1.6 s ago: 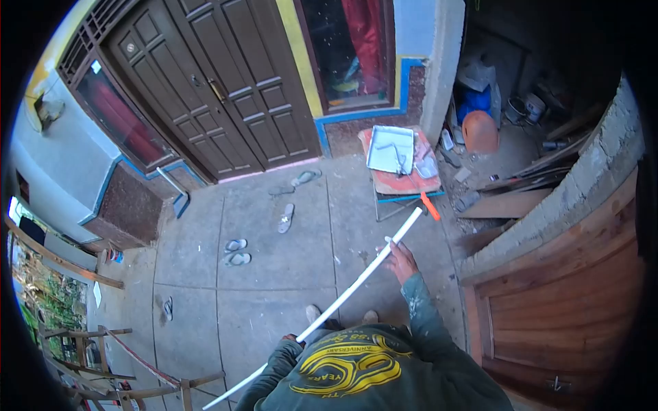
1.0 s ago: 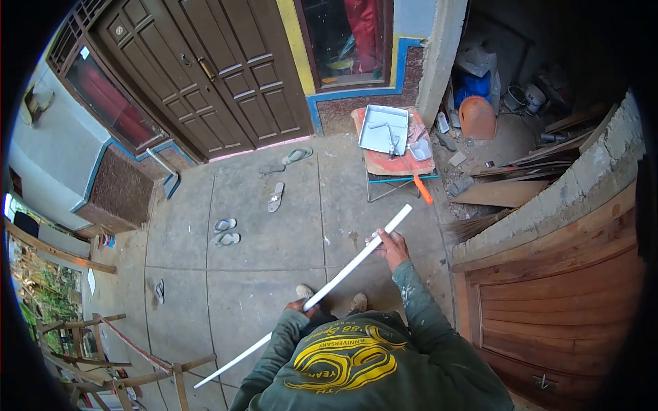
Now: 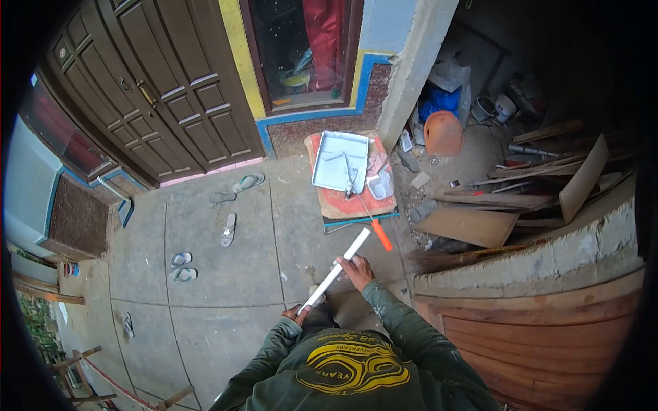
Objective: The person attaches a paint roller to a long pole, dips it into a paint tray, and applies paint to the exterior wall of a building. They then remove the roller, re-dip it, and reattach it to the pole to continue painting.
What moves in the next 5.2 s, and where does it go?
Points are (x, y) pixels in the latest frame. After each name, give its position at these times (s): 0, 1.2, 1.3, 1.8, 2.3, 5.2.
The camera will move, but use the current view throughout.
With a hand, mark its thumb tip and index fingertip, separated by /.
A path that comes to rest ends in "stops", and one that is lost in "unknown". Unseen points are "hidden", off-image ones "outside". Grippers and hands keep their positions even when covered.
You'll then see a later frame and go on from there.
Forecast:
white PVC pipe pole: (331, 277) (333, 263) (334, 262) (333, 252) (331, 260) hidden
paint roller with orange handle: (378, 229) (373, 229) (371, 231) (385, 226) (408, 216) hidden
left hand: (307, 309)/(303, 312) (338, 294)/(342, 307) (340, 294)/(344, 307) (332, 282)/(338, 289) (325, 279)/(328, 289) unknown
right hand: (340, 258)/(340, 265) (372, 243)/(378, 241) (370, 250)/(375, 248) (383, 243)/(387, 241) (411, 233)/(405, 231) unknown

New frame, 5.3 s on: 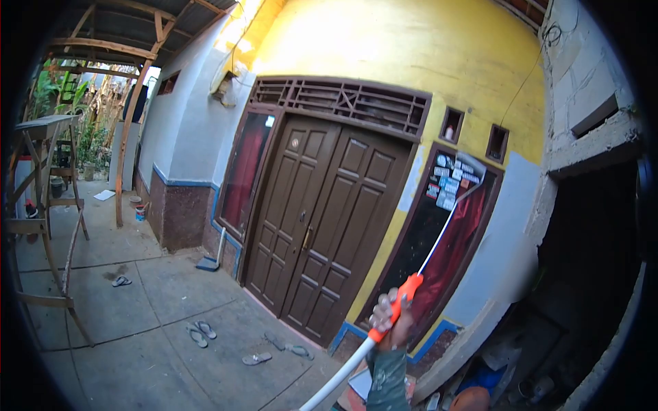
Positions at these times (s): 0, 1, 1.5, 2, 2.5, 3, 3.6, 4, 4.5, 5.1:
white PVC pipe pole: (338, 377) (347, 369) (359, 366) (375, 370) (363, 369) (347, 367) (351, 365) (356, 364) (322, 291) (333, 252)
paint roller with orange handle: (409, 287) (418, 264) (447, 206) (462, 192) (447, 209) (429, 200) (429, 196) (429, 212) (392, 142) (357, 72)
left hand: (297, 405)/outside (308, 405)/outside outside outside outside outside outside outside (273, 371)/(276, 383) (326, 287)/(335, 300)
right hand: (414, 293)/(400, 299) (407, 275)/(403, 282) (457, 216)/(444, 230) (461, 216)/(455, 223) (452, 228)/(438, 233) (439, 209)/(424, 219) (439, 217)/(421, 220) (433, 222)/(421, 231) (348, 268)/(329, 257) (304, 388)/(302, 388)

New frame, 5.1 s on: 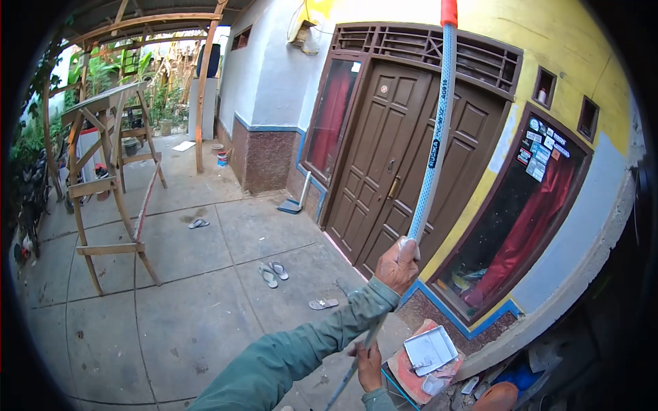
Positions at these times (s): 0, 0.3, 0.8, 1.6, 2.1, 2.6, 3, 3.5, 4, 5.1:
white PVC pipe pole: (424, 206) (439, 226) (403, 303) (348, 379) (301, 409) outside outside (279, 391) (285, 384) (287, 374)
paint roller with orange handle: (449, 10) (457, 37) (449, 141) (425, 294) (410, 335) (383, 378) (379, 378) (375, 358) (376, 347) (388, 337)
left hand: (412, 245)/(418, 261) (440, 250)/(448, 257) (428, 165)/(449, 177) (425, 310)/(417, 312) (399, 354)/(389, 356) (378, 390)/(372, 393) (357, 390)/(354, 400) (336, 382)/(324, 389) (331, 378)/(323, 388) (382, 356)/(370, 353)
right hand: (361, 348)/(360, 347) (378, 375)/(376, 379) (337, 410)/(343, 410) outside outside outside outside (200, 387)/(208, 396) (211, 378)/(222, 387) (181, 378)/(168, 376)

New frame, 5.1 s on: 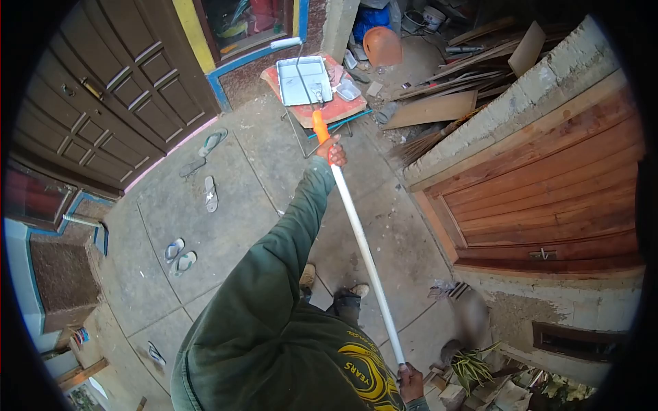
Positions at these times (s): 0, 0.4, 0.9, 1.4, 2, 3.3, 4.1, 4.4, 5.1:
white PVC pipe pole: (368, 262) (367, 267) (373, 265) (365, 269) (366, 276) (361, 254) (349, 235) (347, 234) (350, 239)
paint roller with orange handle: (320, 123) (326, 132) (329, 129) (321, 146) (322, 143) (320, 143) (306, 134) (304, 133) (311, 144)
left hand: (335, 136)/(328, 150) (337, 140)/(333, 152) (337, 157)/(347, 167) (319, 149)/(326, 162) (336, 152)/(333, 154) (294, 230)/(299, 237) (279, 256)/(277, 260) (272, 268)/(269, 272) (253, 331)/(252, 333)
right hand: (403, 366)/(403, 375) (397, 374)/(391, 371) (398, 371)/(401, 366) (397, 380)/(403, 374) (395, 389)/(400, 384) (389, 352)/(392, 360) (379, 321)/(380, 329) (375, 314)/(376, 322) (372, 298)/(372, 303)

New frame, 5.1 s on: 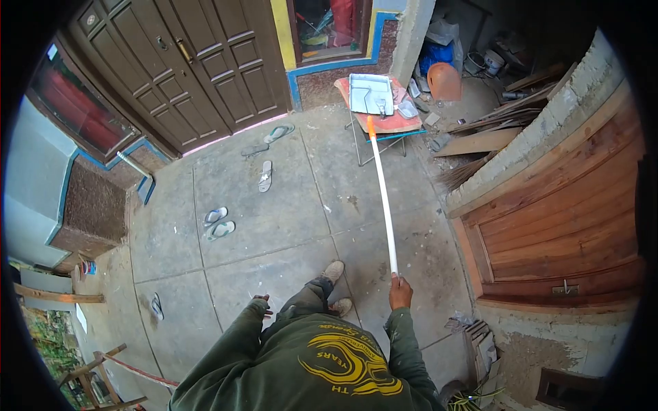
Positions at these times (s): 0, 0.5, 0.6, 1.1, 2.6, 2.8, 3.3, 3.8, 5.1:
white PVC pipe pole: (388, 213) (386, 213) (385, 215) (384, 236) (383, 232) (381, 253) (380, 232) (381, 234) (382, 256)
paint roller with orange handle: (370, 124) (371, 126) (371, 127) (371, 140) (367, 140) (368, 159) (369, 142) (369, 146) (369, 163)
left hand: (269, 294)/(266, 298) (274, 291)/(270, 293) (275, 291)/(271, 294) (275, 289)/(271, 292) (278, 292)/(274, 294) (277, 295)/(273, 297) (281, 289)/(276, 290) (280, 291)/(277, 295) (276, 302)/(274, 310)
right hand: (395, 274)/(394, 282) (393, 276)/(394, 284) (392, 282)/(393, 290) (389, 313)/(387, 322) (390, 306)/(390, 312) (386, 332)/(385, 338) (387, 304)/(385, 312) (388, 312)/(384, 320) (387, 334)/(383, 343)

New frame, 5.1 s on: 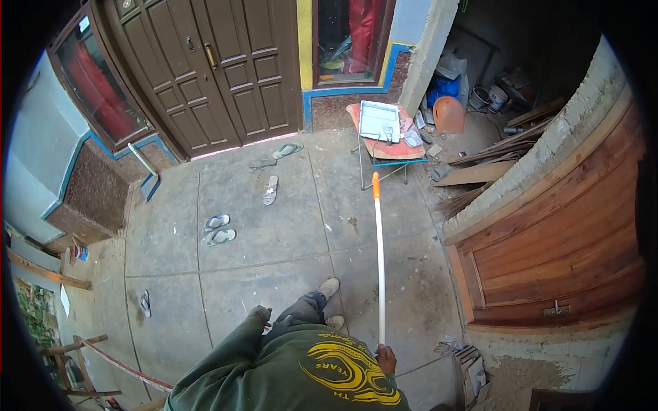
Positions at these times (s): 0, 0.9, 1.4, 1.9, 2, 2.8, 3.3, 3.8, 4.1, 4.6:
white PVC pipe pole: (381, 269) (408, 234) (481, 153) (497, 104) (495, 102) (489, 88) (485, 72) (482, 71) (478, 71) (469, 73)
paint roller with orange handle: (376, 182) (411, 117) (489, 21) outside outside outside outside outside outside outside
left hand: (273, 308)/(270, 316) (361, 262)/(359, 265) (478, 187)/(481, 191) (504, 124)/(512, 144) (505, 113)/(509, 139) (504, 101)/(511, 113) (507, 97)/(502, 97) (505, 101)/(499, 101) (497, 100)/(491, 100) (488, 98)/(482, 98)
right hand: (382, 344)/(378, 353) (400, 334)/(397, 333) (466, 270)/(460, 276) (481, 231)/(486, 224) (476, 233)/(476, 229) (487, 207)/(485, 203) (488, 185)/(490, 180) (489, 174)/(488, 170) (489, 169)/(487, 166) (480, 166)/(481, 162)

